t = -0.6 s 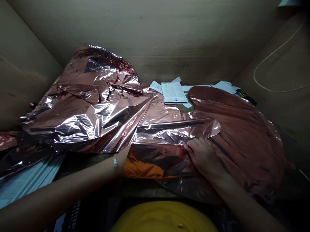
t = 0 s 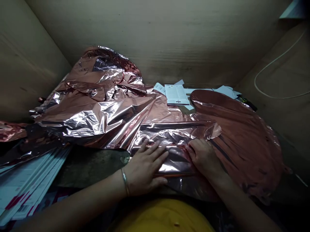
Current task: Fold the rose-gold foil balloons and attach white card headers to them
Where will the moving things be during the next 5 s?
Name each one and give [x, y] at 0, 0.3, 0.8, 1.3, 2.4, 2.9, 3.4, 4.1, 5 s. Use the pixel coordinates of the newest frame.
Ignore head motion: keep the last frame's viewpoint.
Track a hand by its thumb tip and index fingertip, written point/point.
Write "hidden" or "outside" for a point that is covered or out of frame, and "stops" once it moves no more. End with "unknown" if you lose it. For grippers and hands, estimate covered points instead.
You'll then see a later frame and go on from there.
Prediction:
folded rose-gold foil balloon: [167, 148] [168, 148] [166, 145] [169, 149] [172, 144] [174, 144] [169, 141] [171, 152] [173, 135]
left hand: [164, 180]/[169, 154] [165, 184]/[169, 155] [137, 162]/[146, 150] [140, 159]/[146, 157] [139, 143]/[130, 130] [171, 149]/[175, 136] [147, 146]/[145, 128] [166, 157]/[172, 154] [163, 148]/[160, 144]
right hand: [188, 145]/[189, 149] [190, 171]/[177, 151] [189, 157]/[178, 155] [201, 169]/[180, 153] [204, 146]/[205, 153] [201, 141]/[205, 134] [181, 144]/[186, 130] [183, 162]/[172, 155] [185, 143]/[183, 146]

